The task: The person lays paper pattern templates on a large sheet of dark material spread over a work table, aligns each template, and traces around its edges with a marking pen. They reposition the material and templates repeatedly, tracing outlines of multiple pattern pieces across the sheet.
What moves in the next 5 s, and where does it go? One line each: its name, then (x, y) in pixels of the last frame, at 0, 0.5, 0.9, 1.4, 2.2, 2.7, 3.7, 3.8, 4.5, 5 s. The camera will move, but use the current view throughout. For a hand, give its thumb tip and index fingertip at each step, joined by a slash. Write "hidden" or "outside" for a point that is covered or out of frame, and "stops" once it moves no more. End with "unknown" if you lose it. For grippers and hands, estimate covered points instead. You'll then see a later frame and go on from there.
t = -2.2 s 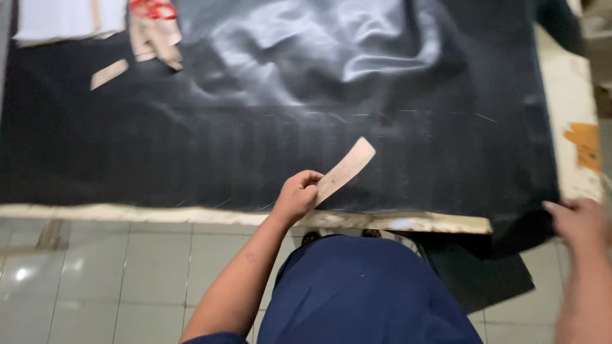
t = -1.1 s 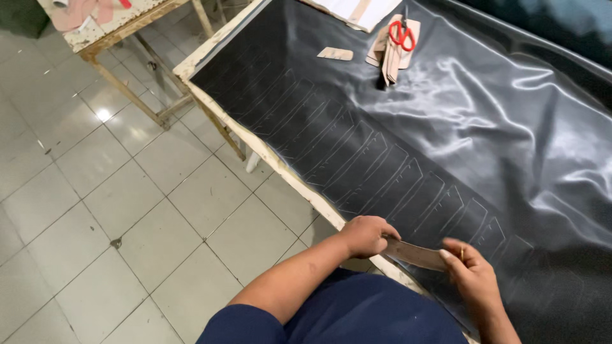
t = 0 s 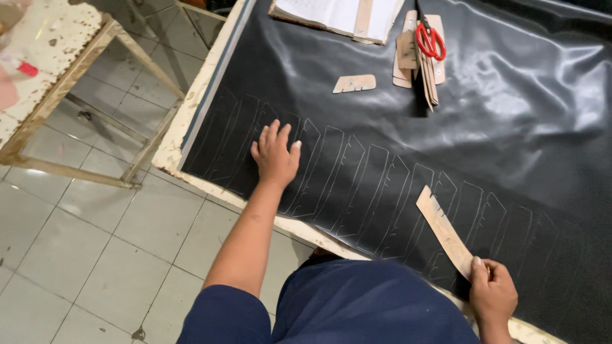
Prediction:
long curved notched paper template: (447, 234) (452, 242) (458, 251) (455, 264) (450, 264) (446, 263) (430, 262) (430, 262) (465, 284) (482, 291)
thin yellow marking pen: hidden hidden hidden (478, 285) (508, 258) (560, 271) outside hidden hidden hidden
left hand: (296, 146)/(285, 128) (343, 169)/(337, 148) (379, 191)/(378, 169) (428, 214)/(425, 190) (457, 246)/(469, 217) (456, 248)/(467, 218) (448, 249)/(461, 218) (447, 249)/(460, 219) (475, 264)/(489, 234) (473, 256)/(474, 227)
right hand: (476, 262)/(481, 265) (476, 270)/(479, 269) (468, 286)/(476, 271) (461, 293)/(472, 271) (493, 268)/(509, 248) (544, 277)/(566, 262) outside outside outside (538, 312)/(548, 286)

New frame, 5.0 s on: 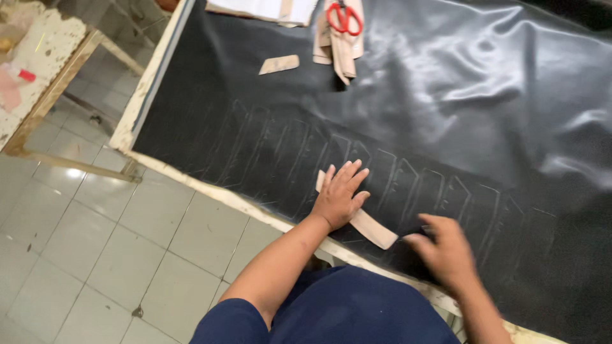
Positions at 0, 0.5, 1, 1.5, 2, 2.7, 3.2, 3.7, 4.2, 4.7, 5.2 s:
long curved notched paper template: (356, 216) (305, 179) (243, 92) (243, 92) (243, 92) (243, 92) (243, 92) (260, 140) (284, 166) stops
large black leather sheet: (402, 139) (402, 139) (365, 130) (358, 143) (367, 144) (364, 161) (354, 160) (299, 116) stops
thin yellow marking pen: hidden (354, 203) (375, 157) (442, 306) (460, 312) outside (393, 272) (329, 184) (267, 100) outside outside
open notebook with paper strip: (262, 10) (262, 10) (262, 10) (262, 10) (262, 10) (262, 10) (262, 10) (262, 10) (262, 10) (280, 79) (315, 41)
left hand: (365, 195)/(364, 171) (198, 138)/(182, 122) (165, 129)/(143, 119) (167, 124)/(155, 122) (155, 140)/(150, 134) (138, 168)/(129, 163) (126, 187)/(99, 176) (193, 157)/(188, 134) (209, 127)/(211, 102) (239, 81)/(245, 60) (262, 28)/(267, 7)
right hand: (419, 240)/(433, 219) (339, 207)/(344, 211) (359, 155)/(379, 155) (434, 279)/(445, 297) (444, 291)/(446, 306) (446, 336)/outside outside (249, 184)/(268, 166) (258, 104)/(271, 85) (302, 1)/outside outside

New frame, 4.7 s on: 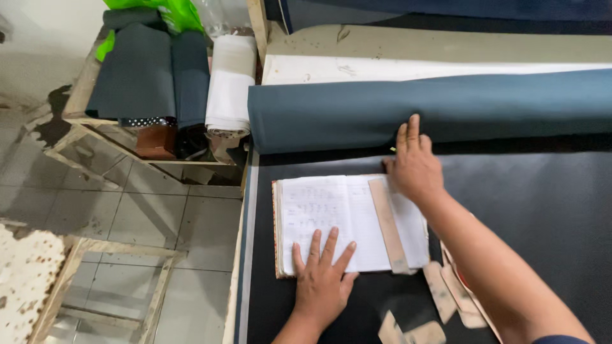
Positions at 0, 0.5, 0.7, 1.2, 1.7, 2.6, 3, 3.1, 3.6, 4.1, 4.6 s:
long curved notched paper template: (392, 332) (392, 332) (392, 332) (392, 332) (392, 332) outside outside (405, 337) (321, 311) (308, 311) (300, 290)
thin yellow marking pen: (393, 149) (409, 73) (445, 68) hidden hidden outside outside outside outside outside outside
open notebook with paper strip: (349, 225) (354, 162) (354, 134) (326, 127) (326, 127) (326, 127) hidden hidden hidden hidden hidden
dark teal roll of material: (430, 110) (399, 56) (410, 52) (350, 84) (350, 84) hidden hidden hidden hidden hidden hidden
red-handled scissors: (479, 258) (479, 258) (479, 258) (479, 258) (484, 217) hidden hidden hidden hidden hidden hidden
stack of beige paper templates: (469, 296) (469, 296) (469, 296) (483, 288) (490, 233) (523, 264) (523, 264) (523, 264) hidden hidden hidden
small notched paper template: (440, 290) (440, 290) (440, 290) (440, 290) (446, 262) (436, 204) hidden hidden hidden hidden hidden
left hand: (354, 275)/(353, 247) (357, 201)/(359, 178) (358, 169)/(360, 148) (362, 239)/(361, 209) (445, 324)/(452, 288) outside/(267, 335) outside/(267, 339) outside/(267, 339) outside/(266, 339) outside/(276, 333) outside/(273, 310)
right hand: (386, 158)/(405, 121) (417, 74)/(418, 50) (435, 83)/(443, 65) (463, 338)/(492, 312) (471, 274)/(486, 248) outside outside outside outside outside/(303, 343) outside/(295, 327)

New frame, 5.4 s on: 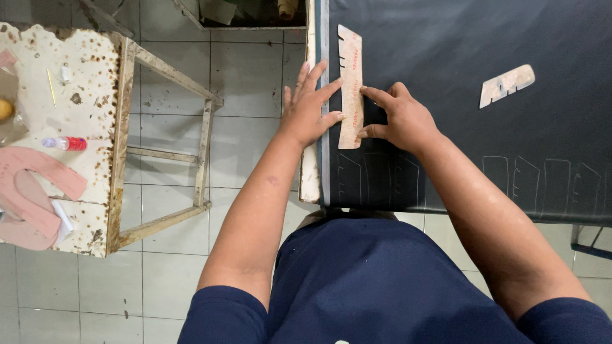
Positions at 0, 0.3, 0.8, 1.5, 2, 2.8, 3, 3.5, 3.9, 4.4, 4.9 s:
left hand: (341, 118)/(343, 83) (341, 118)/(343, 83) (341, 118)/(343, 85) (344, 117)/(347, 97) (344, 118)/(347, 98) (344, 119)/(348, 99) (344, 118)/(349, 98) (343, 116)/(350, 96) (372, 117)/(361, 99) (400, 143)/(397, 117) (395, 139)/(390, 125)
right hand: (362, 137)/(365, 87) (361, 139)/(366, 88) (362, 137)/(366, 88) (362, 137)/(366, 87) (363, 137)/(365, 88) (365, 137)/(365, 88) (365, 138)/(365, 88) (365, 136)/(367, 88) (369, 80)/(367, 75) (346, 141)/(345, 138) (350, 113)/(351, 114)

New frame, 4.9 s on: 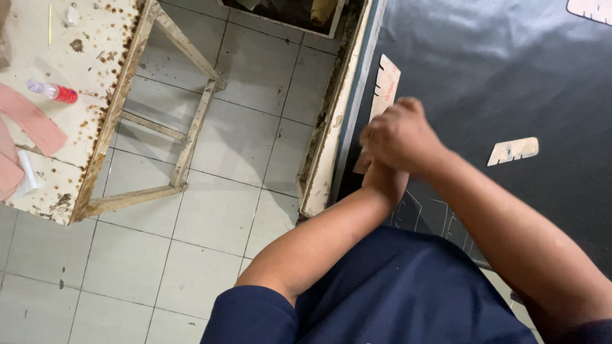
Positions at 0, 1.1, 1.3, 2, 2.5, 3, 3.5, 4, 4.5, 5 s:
long curved notched paper template: (379, 111) (380, 113) (381, 115) (381, 116) (380, 121) (378, 122) (377, 113) (419, 154) (405, 129) (401, 128)
thin yellow marking pen: hidden (391, 71) (393, 63) (399, 66) (394, 134) (377, 184) (407, 167) (414, 157) (420, 147) hidden
left hand: (397, 172)/(395, 157) (383, 135)/(376, 119) (384, 130)/(372, 109) (373, 140)/(376, 128) (363, 141)/(380, 125) (360, 145)/(381, 124) (374, 163)/(363, 116) (378, 129)/(376, 131) (380, 157)/(392, 121) (380, 160)/(392, 120)
right hand: (366, 139)/(366, 140) (386, 76)/(387, 73) (390, 65)/(390, 63) (403, 63)/(402, 58) (397, 134)/(396, 132) (378, 189)/(378, 183) (404, 168)/(396, 170) (435, 154)/(414, 164) (407, 151)/(406, 158) (397, 181)/(410, 139)

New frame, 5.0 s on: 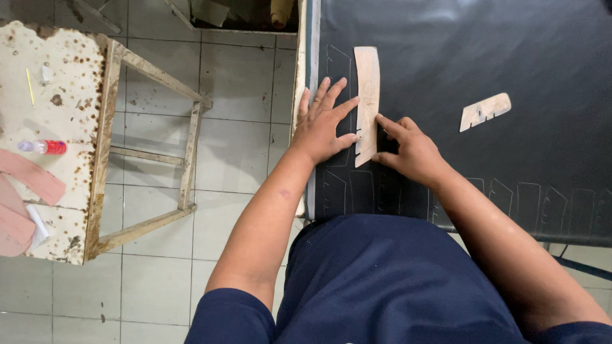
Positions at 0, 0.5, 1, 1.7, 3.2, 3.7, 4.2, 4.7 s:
thin yellow marking pen: hidden hidden hidden hidden hidden (365, 42) (386, 44) (388, 150)
left hand: (355, 142)/(358, 100) (358, 145)/(359, 100) (358, 153)/(361, 101) (357, 151)/(360, 101) (386, 123)/(363, 98) (381, 120)/(371, 109) (370, 124)/(369, 117) (370, 117)/(376, 108)
right hand: (376, 159)/(379, 115) (375, 159)/(378, 115) (376, 160)/(380, 117) (374, 158)/(378, 114) (359, 57)/(361, 56) (364, 41)/(365, 37) (387, 44)/(388, 40) (394, 155)/(392, 149)

